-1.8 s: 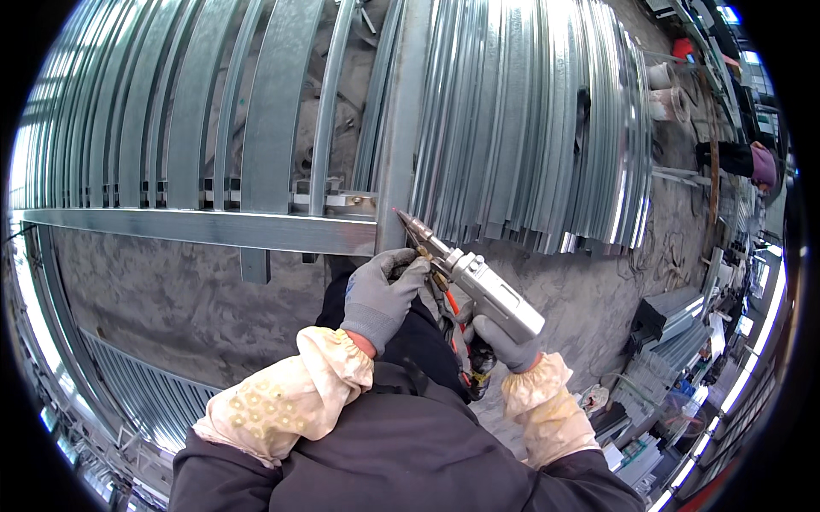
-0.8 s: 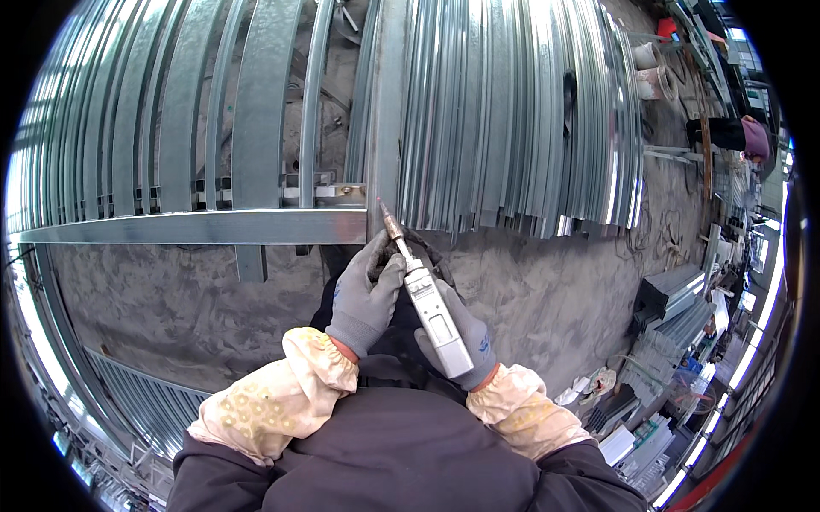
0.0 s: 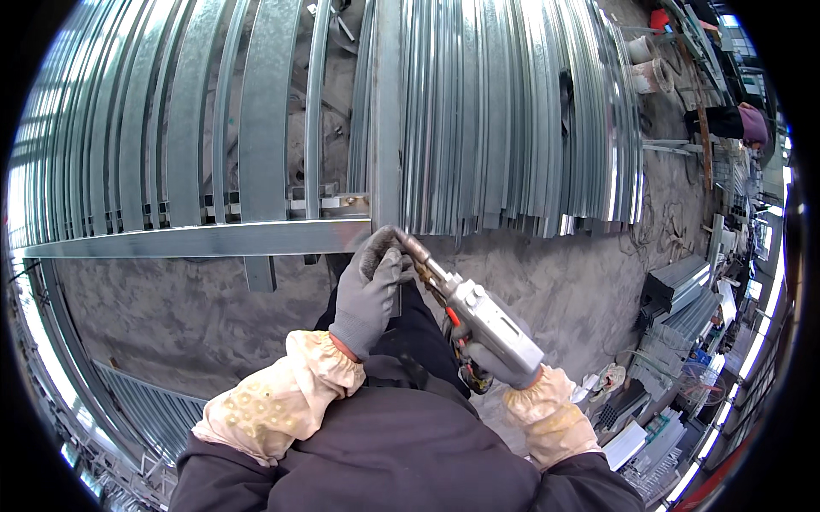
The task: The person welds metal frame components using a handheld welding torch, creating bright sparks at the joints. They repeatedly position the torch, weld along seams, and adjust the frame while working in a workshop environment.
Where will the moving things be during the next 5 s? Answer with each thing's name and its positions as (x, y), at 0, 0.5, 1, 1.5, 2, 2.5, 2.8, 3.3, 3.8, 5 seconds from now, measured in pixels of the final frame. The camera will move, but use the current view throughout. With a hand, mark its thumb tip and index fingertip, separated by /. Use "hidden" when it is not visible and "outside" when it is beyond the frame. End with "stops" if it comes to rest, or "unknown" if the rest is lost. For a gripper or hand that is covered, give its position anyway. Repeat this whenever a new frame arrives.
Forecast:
silver handheld laser welding torch: (482, 315) (511, 347) (489, 340) (496, 353) (514, 395) (477, 370) (490, 256) (484, 233) (438, 295) (465, 202)
left hand: (390, 252)/(394, 233) (411, 253)/(429, 247) (385, 241)/(407, 233) (379, 251)/(404, 240) (359, 304)/(389, 288) (349, 222)/(382, 214) (408, 263)/(416, 248) (386, 295)/(394, 287) (400, 287)/(405, 262) (395, 287)/(408, 281)
right hand: (473, 349)/(472, 298) (492, 376)/(488, 335) (476, 372)/(471, 320) (481, 385)/(472, 326) (493, 427)/(489, 350) (449, 426)/(470, 324) (460, 302)/(493, 244) (438, 266)/(476, 213) (429, 328)/(446, 269) (479, 230)/(447, 231)

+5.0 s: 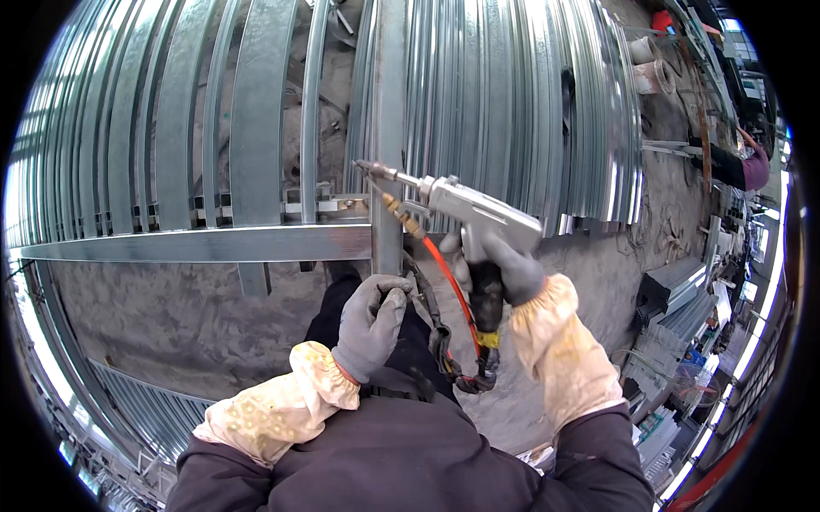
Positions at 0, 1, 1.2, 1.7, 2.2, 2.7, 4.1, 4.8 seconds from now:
silver handheld laser welding torch: (470, 209) (443, 307) (444, 306) (496, 329) (589, 422) (608, 437) (550, 472) (517, 471)
left hand: (396, 296)/(409, 290) (411, 290)/(402, 256) (410, 288)/(403, 257) (376, 262)/(395, 251) (459, 420)/(490, 386) outside/(557, 484) (454, 442)/(447, 428) (434, 469)/(457, 429)
right hand: (485, 239)/(450, 237) (432, 338)/(451, 283) (431, 338)/(450, 282) (488, 373)/(477, 311) (591, 451)/(563, 367) (608, 398)/(594, 399) (522, 477)/(520, 416) (486, 473)/(491, 416)

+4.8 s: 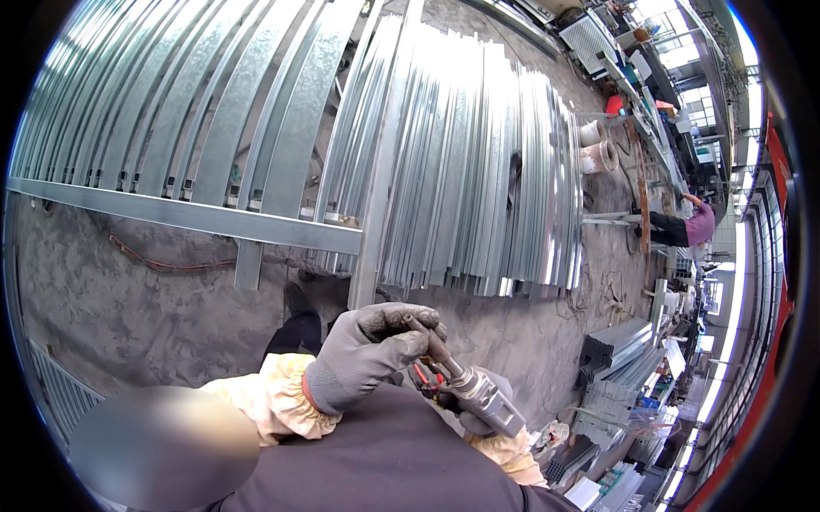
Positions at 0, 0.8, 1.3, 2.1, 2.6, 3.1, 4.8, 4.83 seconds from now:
silver handheld laser welding torch: (479, 392) (492, 390) (495, 372) (412, 294) (405, 293) (434, 312) (404, 301) (404, 301)
left hand: (422, 335)/(431, 321) (428, 378)/(445, 356) (421, 332)/(439, 315) (387, 284)/(379, 267) (385, 288)/(376, 265) (368, 251)/(373, 241) (382, 291)/(373, 269) (382, 291)/(373, 269)
right hand: (452, 416)/(448, 380) (479, 403)/(463, 385) (476, 399)/(462, 361) (399, 317)/(415, 277) (396, 314)/(415, 273) (421, 338)/(424, 300) (399, 320)/(413, 282) (399, 320)/(413, 282)

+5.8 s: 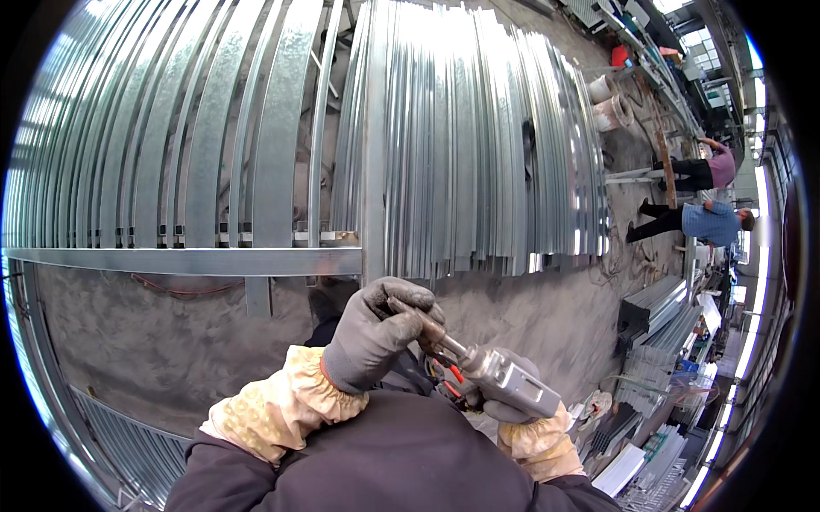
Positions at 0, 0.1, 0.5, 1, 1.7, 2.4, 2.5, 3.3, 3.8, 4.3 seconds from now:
silver handheld laser welding torch: (497, 375) (516, 385) (556, 400) (526, 393) (594, 393) (547, 413) (574, 417) (747, 197) hidden (240, 119)
left hand: (407, 314)/(422, 297) (425, 334)/(434, 312) (483, 376)/(489, 354) (438, 313)/(454, 301) (588, 432)/(560, 374) (477, 318)/(493, 296) (531, 358)/(527, 330) (396, 282)/(388, 267) (410, 274)/(401, 254) (397, 144)/(383, 131)
right hand: (481, 391)/(469, 359) (503, 406)/(485, 371) (536, 426)/(511, 379) (504, 410)/(505, 349) (565, 416)/(536, 353) (535, 419)/(524, 377) (561, 395)/(533, 383) (725, 232)/(707, 169) unknown

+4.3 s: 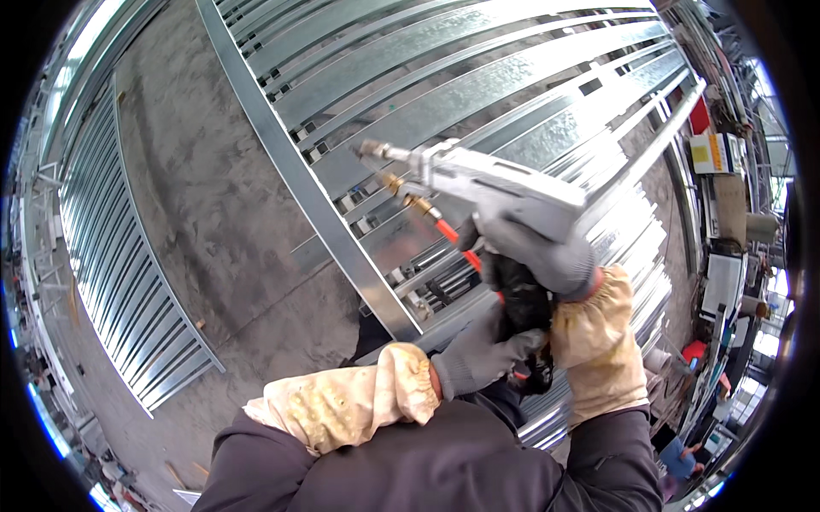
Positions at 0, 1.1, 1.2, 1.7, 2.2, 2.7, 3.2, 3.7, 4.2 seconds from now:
silver handheld laser welding torch: (487, 183) (467, 255) (468, 250) (455, 243) (454, 243) (456, 245) (456, 249) (466, 245) (502, 253)
left hand: (539, 342)/(539, 309) (534, 340)/(533, 340) (534, 333)/(533, 337) (529, 322)/(524, 336) (531, 321)/(528, 333) (533, 321)/(530, 331) (532, 325)/(532, 331) (536, 328)/(535, 328) (533, 371)/(537, 355)
right hand: (485, 226)/(468, 204) (477, 281)/(463, 258) (477, 275)/(463, 256) (465, 262)/(450, 248) (466, 263)/(456, 257) (468, 267)/(456, 257) (469, 270)/(456, 258) (476, 269)/(461, 252) (504, 309)/(498, 263)

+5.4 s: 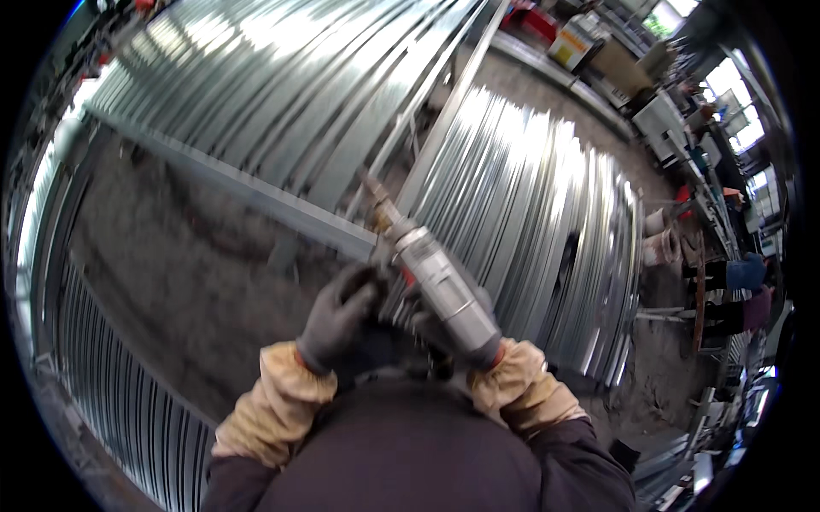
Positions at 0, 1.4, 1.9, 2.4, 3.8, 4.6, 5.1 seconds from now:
silver handheld laser welding torch: (433, 275) (203, 361) (190, 342) (189, 299) (79, 225) (104, 225) (76, 217)
left hand: (382, 293)/(388, 267) (149, 297)/(163, 287) (140, 278)/(153, 269) (167, 266)/(188, 255) (102, 288)/(114, 266) (132, 283)/(140, 266) (102, 277)/(115, 263)
right hand: (415, 315)/(427, 248) (215, 381)/(214, 356) (201, 360)/(196, 343) (186, 330)/(189, 301) (78, 181)/(76, 176) (104, 161)/(98, 166) (58, 163)/(60, 177)

